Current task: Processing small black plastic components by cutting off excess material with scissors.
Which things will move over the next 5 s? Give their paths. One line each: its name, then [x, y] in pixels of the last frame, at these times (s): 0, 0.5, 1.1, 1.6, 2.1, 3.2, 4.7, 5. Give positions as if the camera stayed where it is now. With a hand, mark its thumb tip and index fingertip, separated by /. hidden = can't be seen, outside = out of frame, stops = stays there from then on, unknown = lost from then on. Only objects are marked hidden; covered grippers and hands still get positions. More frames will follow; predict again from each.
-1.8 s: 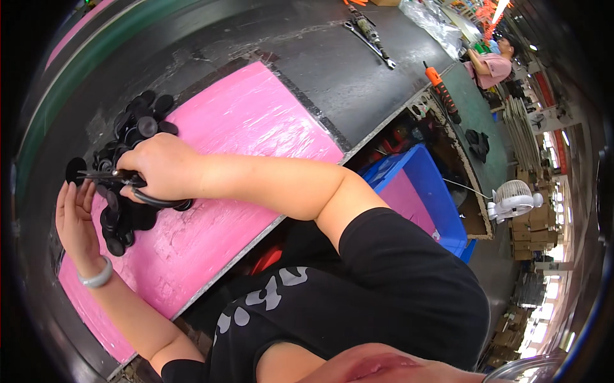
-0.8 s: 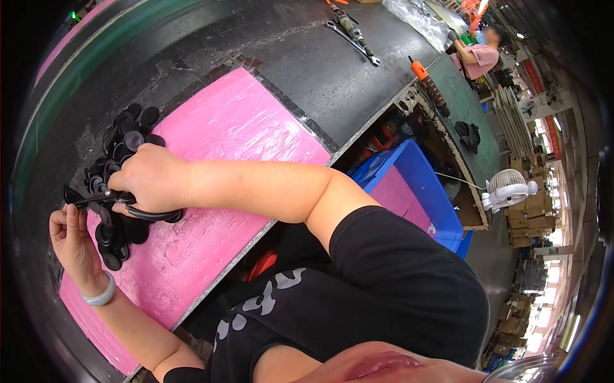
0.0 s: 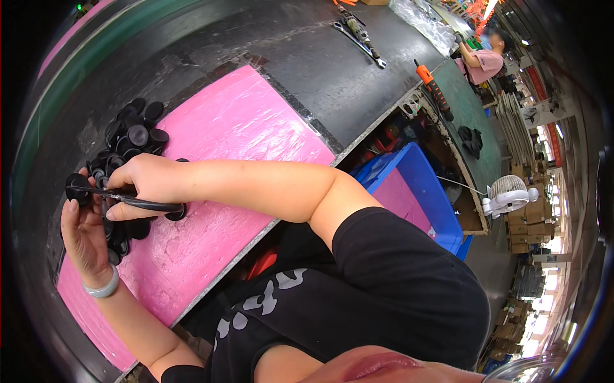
black-handled scissors: [125, 197] [131, 173] [129, 161] [132, 173] [131, 172] [125, 181] [132, 177] [132, 173]
round black plastic cap: [78, 189] [65, 189] hidden hidden hidden hidden hidden hidden
round black plastic cap: hidden hidden [99, 190] [79, 181] [81, 172] [87, 180] hidden hidden
left hand: [70, 201]/[79, 180] [69, 197]/[66, 196] [101, 194]/[91, 187] [75, 191]/[79, 185] [83, 191]/[77, 203] [82, 193]/[91, 175] [80, 195]/[85, 185] [80, 196]/[81, 189]
right hand: [117, 222]/[120, 203] [119, 197]/[127, 188] [121, 182]/[126, 173] [130, 193]/[127, 170] [131, 194]/[123, 167] [120, 203]/[124, 197] [131, 198]/[125, 179] [131, 195]/[121, 172]

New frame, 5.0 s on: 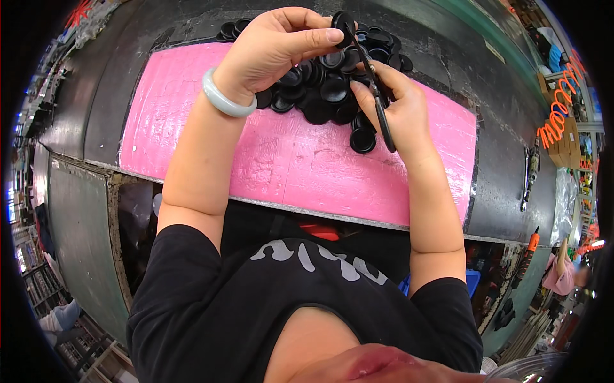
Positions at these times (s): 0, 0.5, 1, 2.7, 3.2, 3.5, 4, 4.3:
black-handled scissors: [372, 80] [372, 83] [369, 84] [386, 81] [385, 85] [374, 83] [371, 85] [373, 77]
round black plastic cap: [342, 28] [345, 25] [331, 16] [258, 27] hidden hidden hidden hidden
round black plastic cap: hidden hidden hidden hidden [306, 53] [339, 29] [347, 29] [335, 15]
left hand: [332, 35]/[334, 32] [332, 36]/[296, 28] [324, 15]/[335, 8] [262, 40]/[259, 32] [293, 59]/[292, 51] [326, 35]/[332, 31] [333, 34]/[316, 27] [320, 14]/[329, 10]
right hand: [353, 90]/[362, 68] [350, 93]/[361, 67] [347, 94]/[353, 82] [366, 78]/[375, 69] [363, 83]/[373, 66] [355, 89]/[365, 69] [355, 91]/[363, 73] [359, 87]/[364, 79]

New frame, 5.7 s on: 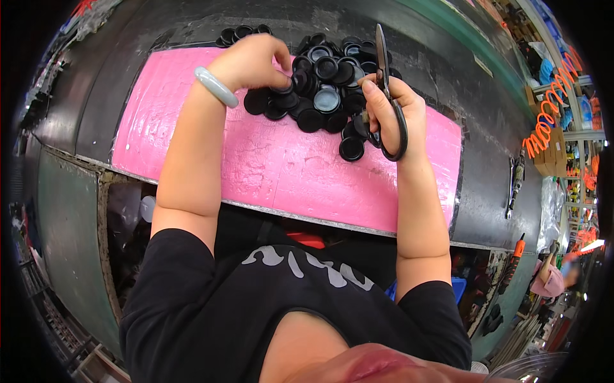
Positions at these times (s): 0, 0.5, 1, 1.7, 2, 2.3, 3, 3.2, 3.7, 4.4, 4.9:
black-handled scissors: [386, 86] [363, 93] [362, 95] [359, 95] [364, 95] [365, 94] [371, 90] [369, 90] [362, 95] [365, 97] [358, 95]
round black plastic cap: [282, 83] [308, 40] [339, 38] [324, 27] [344, 48] [334, 42] hidden hidden hidden hidden hidden
round black plastic cap: hidden [274, 79] [274, 79] [274, 79] [274, 79] [274, 79] [274, 79] [273, 75] [333, 45] [342, 43] [324, 28]
left hand: [277, 78]/[277, 64] [299, 42]/[300, 44] [322, 46]/[303, 38] [315, 25]/[328, 24] [331, 44]/[349, 41] [320, 42]/[332, 40] [267, 82]/[265, 66] [268, 74]/[266, 59] [321, 46]/[321, 50] [330, 50]/[314, 39] [319, 27]/[326, 22]
right hand: [362, 82]/[359, 86] [343, 96]/[350, 89] [341, 100]/[357, 77] [338, 103]/[343, 95] [342, 98]/[339, 94] [346, 99]/[345, 102] [348, 92]/[351, 92] [346, 93]/[350, 93] [341, 101]/[351, 89] [344, 102]/[357, 81] [340, 103]/[343, 97]

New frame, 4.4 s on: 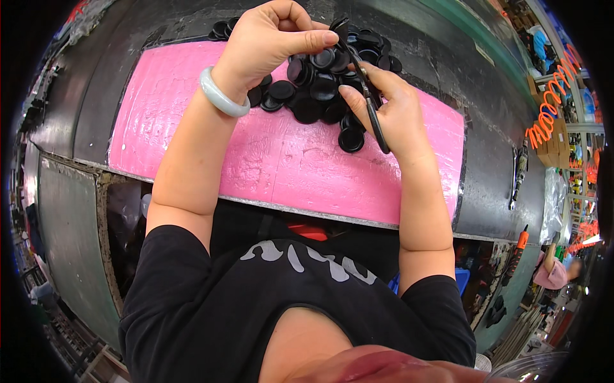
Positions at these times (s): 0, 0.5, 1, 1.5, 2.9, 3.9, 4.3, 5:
black-handled scissors: [366, 86] [358, 84] [361, 86] [373, 82] [349, 82] [338, 84] [344, 85] [347, 78]
round black plastic cap: [339, 29] [319, 14] [327, 34] [261, 27] hidden hidden hidden hidden
round black plastic cap: hidden hidden hidden hidden [318, 35] [294, 16] [304, 27] [231, 22]
left hand: [327, 38]/[310, 27] [315, 15]/[322, 10] [313, 38]/[327, 33] [259, 31]/[257, 19] [310, 33]/[303, 33] [281, 11]/[301, 9] [289, 22]/[310, 24] [241, 25]/[242, 10]
right hand: [344, 91]/[356, 70] [339, 93]/[343, 86] [343, 90]/[340, 91] [350, 81]/[349, 83] [340, 92]/[352, 73] [325, 93]/[333, 83] [326, 88]/[330, 89] [332, 80]/[339, 81]

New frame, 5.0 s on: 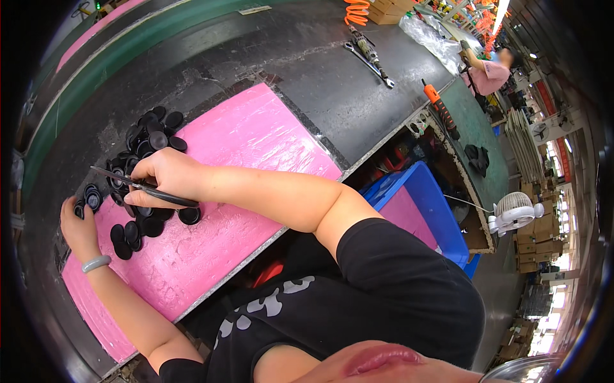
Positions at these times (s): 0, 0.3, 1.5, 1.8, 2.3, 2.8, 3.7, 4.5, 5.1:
black-handled scissors: [142, 188] [143, 187] [146, 189] [146, 194] [150, 187] [156, 174] [164, 180] [162, 171] [157, 187]
round black plastic cap: hidden hidden [108, 192] [94, 192] [109, 185] [108, 175] [112, 177] [111, 167] [100, 177]
left hand: [85, 204]/[77, 194] [126, 195]/[120, 175] [96, 187]/[95, 178] [84, 189]/[86, 181] [102, 189]/[101, 175] [108, 178]/[104, 171] [105, 181]/[99, 185] [105, 182]/[106, 170] [89, 188]/[99, 170]
right hand: [133, 205]/[143, 192] [135, 205]/[140, 188] [145, 202]/[144, 180] [149, 207]/[146, 189] [149, 198]/[148, 180] [156, 188]/[147, 164] [156, 191]/[157, 179] [155, 184]/[153, 166] [149, 205]/[150, 200]

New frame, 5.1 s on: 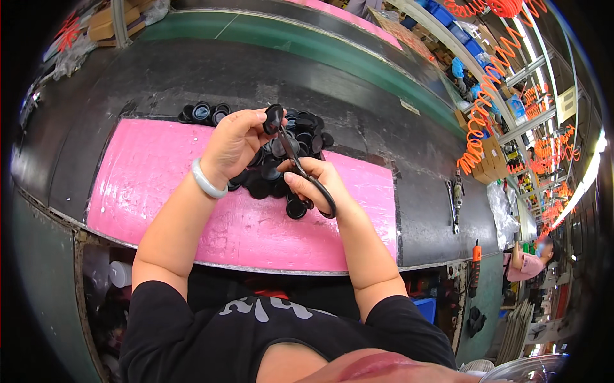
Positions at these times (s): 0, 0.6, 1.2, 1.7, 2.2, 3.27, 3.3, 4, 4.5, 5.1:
black-handled scissors: [300, 171] [303, 168] [312, 160] [306, 160] [299, 166] [302, 173] [303, 174] [303, 165] [320, 155] [310, 157]
round black plastic cap: hidden hidden hidden [263, 133] [283, 138] [274, 120] [272, 119] [276, 126] [222, 112] hidden
round black plastic cap: hidden hidden hidden hidden hidden hidden hidden hidden [239, 123] [263, 113]
left hand: [258, 114]/[277, 113] [260, 120]/[273, 120] [244, 118]/[243, 106] [260, 132]/[263, 121] [272, 136]/[280, 129] [267, 118]/[263, 110] [264, 116]/[264, 109] [267, 121]/[279, 120] [219, 108]/[218, 96] [256, 108]/[263, 110]
right hand: [286, 175]/[282, 172] [290, 170]/[287, 174] [295, 159]/[294, 161] [291, 162]/[291, 162] [288, 170]/[294, 151] [292, 167]/[296, 161] [291, 167]/[296, 162] [288, 168]/[285, 170] [303, 151]/[299, 157] [293, 161]/[293, 159]

